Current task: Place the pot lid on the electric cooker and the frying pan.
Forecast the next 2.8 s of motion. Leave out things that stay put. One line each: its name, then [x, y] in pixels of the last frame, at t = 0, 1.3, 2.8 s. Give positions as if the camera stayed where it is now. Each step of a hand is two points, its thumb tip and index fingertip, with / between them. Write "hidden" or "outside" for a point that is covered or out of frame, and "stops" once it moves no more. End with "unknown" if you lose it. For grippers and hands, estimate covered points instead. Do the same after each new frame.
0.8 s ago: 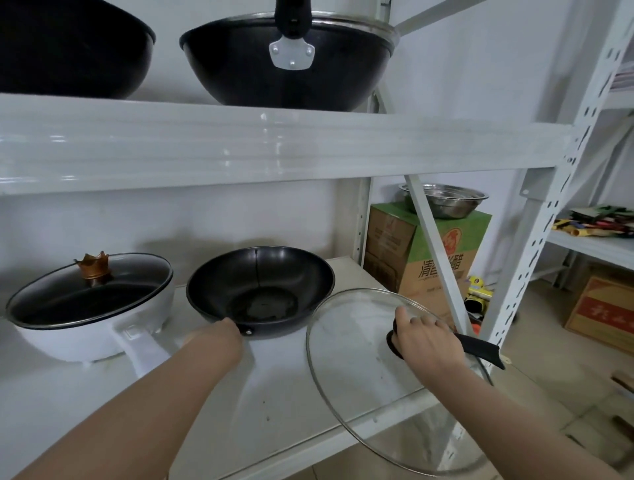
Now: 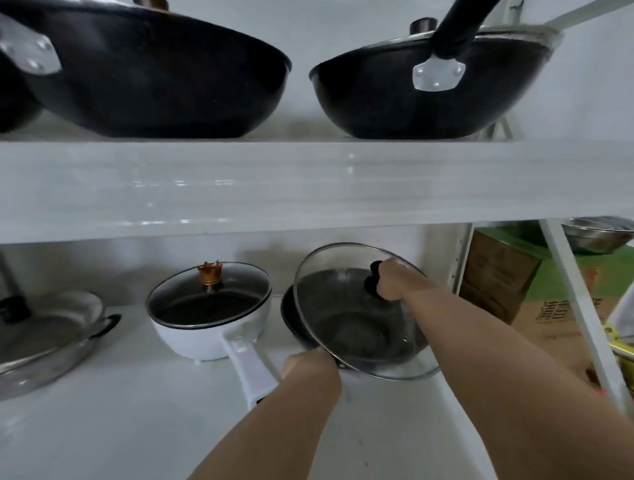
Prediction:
left hand: [319, 381]/[321, 357] [311, 390]/[314, 363] [326, 383]/[323, 374]
right hand: [379, 278]/[384, 270] [369, 285]/[367, 283] [347, 289]/[353, 279]

